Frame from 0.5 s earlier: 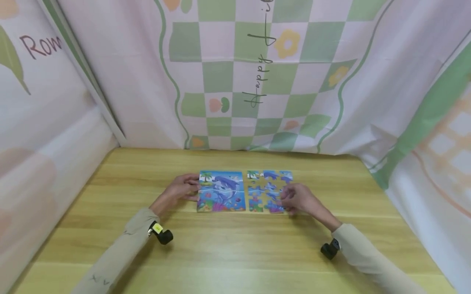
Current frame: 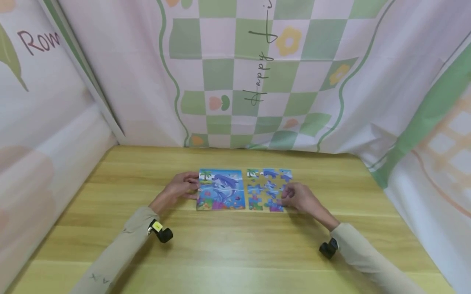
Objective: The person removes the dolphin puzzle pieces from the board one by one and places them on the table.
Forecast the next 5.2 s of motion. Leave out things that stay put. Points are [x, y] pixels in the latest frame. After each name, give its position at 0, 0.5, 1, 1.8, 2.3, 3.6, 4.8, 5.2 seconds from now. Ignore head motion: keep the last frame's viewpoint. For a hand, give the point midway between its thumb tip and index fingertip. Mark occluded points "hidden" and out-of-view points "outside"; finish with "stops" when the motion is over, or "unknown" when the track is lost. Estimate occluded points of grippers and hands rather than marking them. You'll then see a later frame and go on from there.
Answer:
blue corner puzzle piece with red fish: [238, 203] [238, 203] [238, 203] [238, 203] [236, 204] [234, 202] [269, 195] [283, 196]
right hand: [291, 201] [285, 197] [262, 196] [244, 194] [242, 199] [246, 191] [279, 188] [291, 192]

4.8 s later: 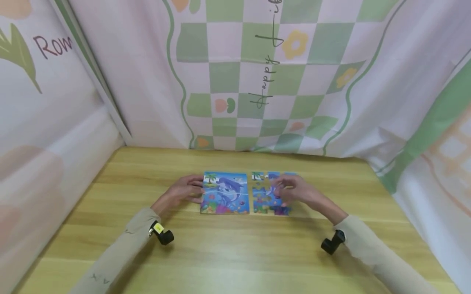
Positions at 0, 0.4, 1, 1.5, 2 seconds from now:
blue corner puzzle piece with red fish: [274, 198] [288, 199] [301, 211] stops
right hand: [284, 191] [296, 196] [312, 203] stops

